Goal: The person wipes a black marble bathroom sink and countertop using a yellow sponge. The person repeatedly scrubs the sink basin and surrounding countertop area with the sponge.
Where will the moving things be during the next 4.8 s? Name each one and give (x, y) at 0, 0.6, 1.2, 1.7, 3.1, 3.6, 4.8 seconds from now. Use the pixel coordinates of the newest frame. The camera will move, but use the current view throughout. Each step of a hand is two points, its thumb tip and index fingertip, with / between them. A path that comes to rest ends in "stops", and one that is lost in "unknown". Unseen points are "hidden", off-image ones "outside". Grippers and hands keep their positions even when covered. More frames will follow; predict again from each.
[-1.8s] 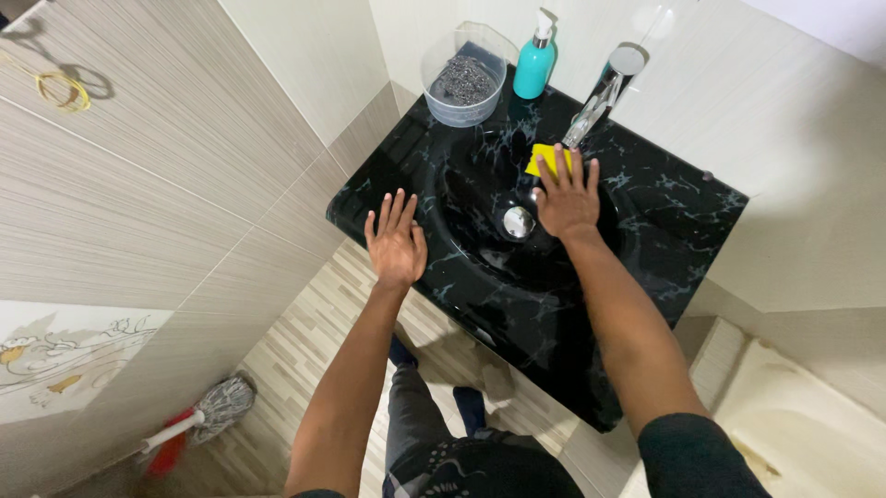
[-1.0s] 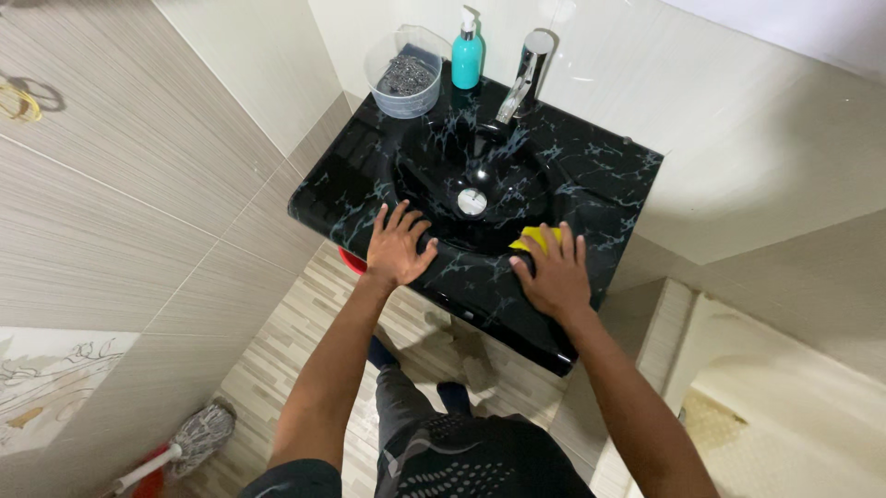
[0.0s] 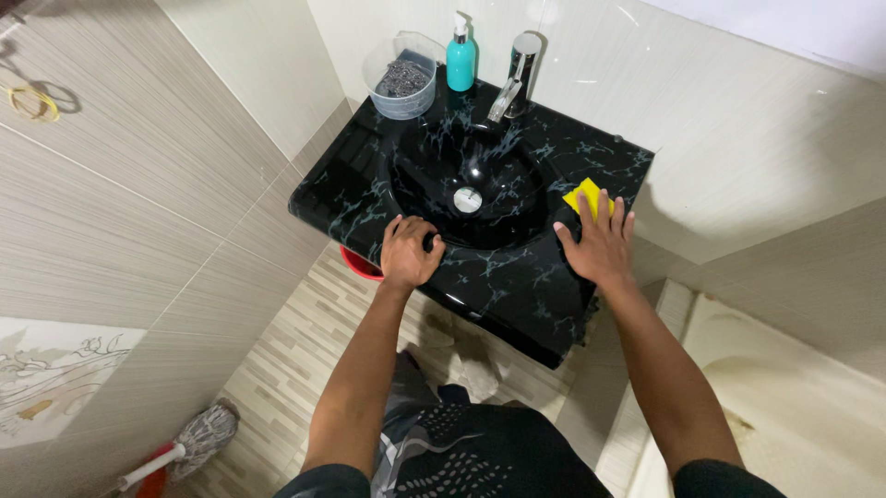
yellow sponge: (588, 201) (524, 239) (500, 256) (589, 175) (589, 193) (562, 152) (514, 147)
right hand: (555, 226)/(581, 193) (499, 259)/(514, 233) (485, 286)/(493, 246) (558, 201)/(585, 168) (553, 214)/(586, 185) (534, 179)/(558, 145) (503, 180)/(505, 138)

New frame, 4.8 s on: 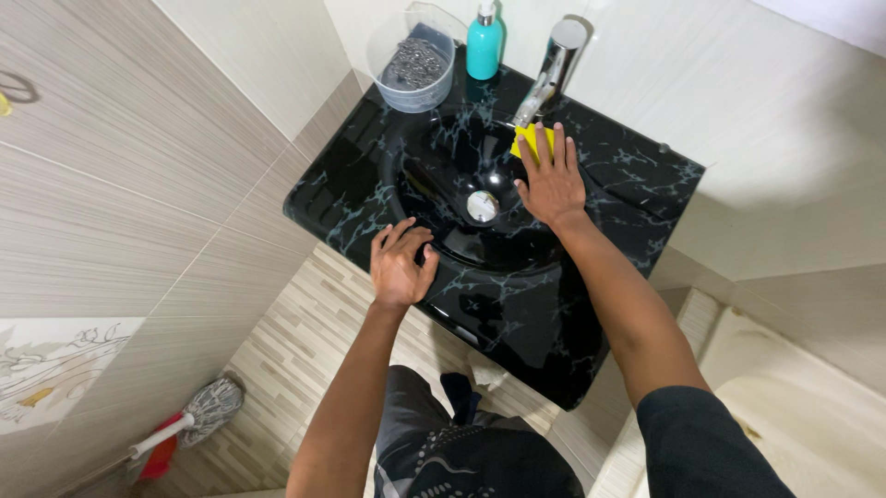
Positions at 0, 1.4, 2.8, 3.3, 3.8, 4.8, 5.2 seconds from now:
yellow sponge: (533, 144) (589, 168) (628, 240) (592, 277) (555, 326) (596, 209) (548, 271)
left hand: (429, 246)/(430, 238) (425, 246)/(422, 228) (440, 269)/(438, 246) (444, 268)/(436, 246) (473, 295)/(463, 264) (486, 320)/(478, 274) (486, 308)/(474, 271)
right hand: (518, 181)/(524, 134) (562, 200)/(591, 157) (589, 267)/(625, 229) (555, 306)/(588, 267) (525, 362)/(552, 319) (558, 242)/(586, 200) (526, 293)/(539, 260)

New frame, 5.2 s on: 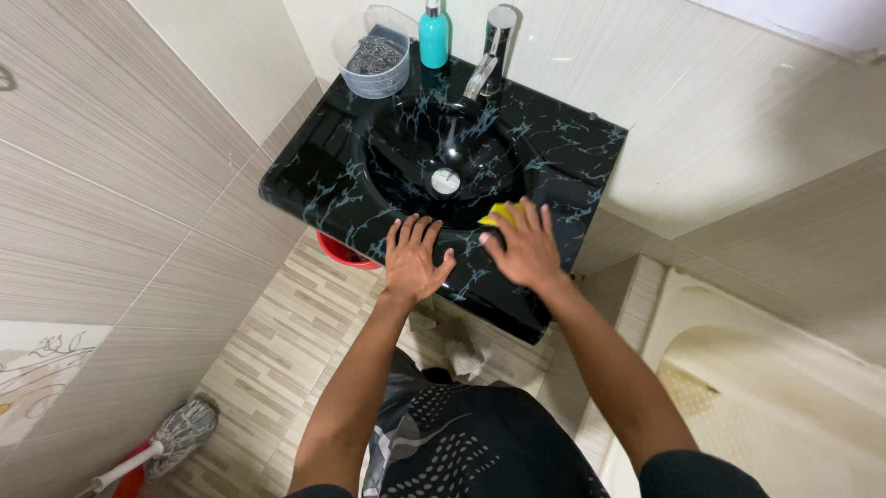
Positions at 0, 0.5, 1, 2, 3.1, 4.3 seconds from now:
yellow sponge: (501, 217) (510, 206) (535, 125) (471, 240) (467, 249) (357, 186)
left hand: (450, 251)/(437, 221) (444, 245)/(439, 221) (441, 245)/(435, 219) (421, 237)/(422, 218) (422, 243)/(422, 221) (372, 202)/(356, 174)
right hand: (483, 237)/(493, 210) (494, 227)/(500, 204) (509, 155)/(528, 115) (460, 273)/(467, 236) (458, 278)/(472, 234) (497, 235)/(511, 206)

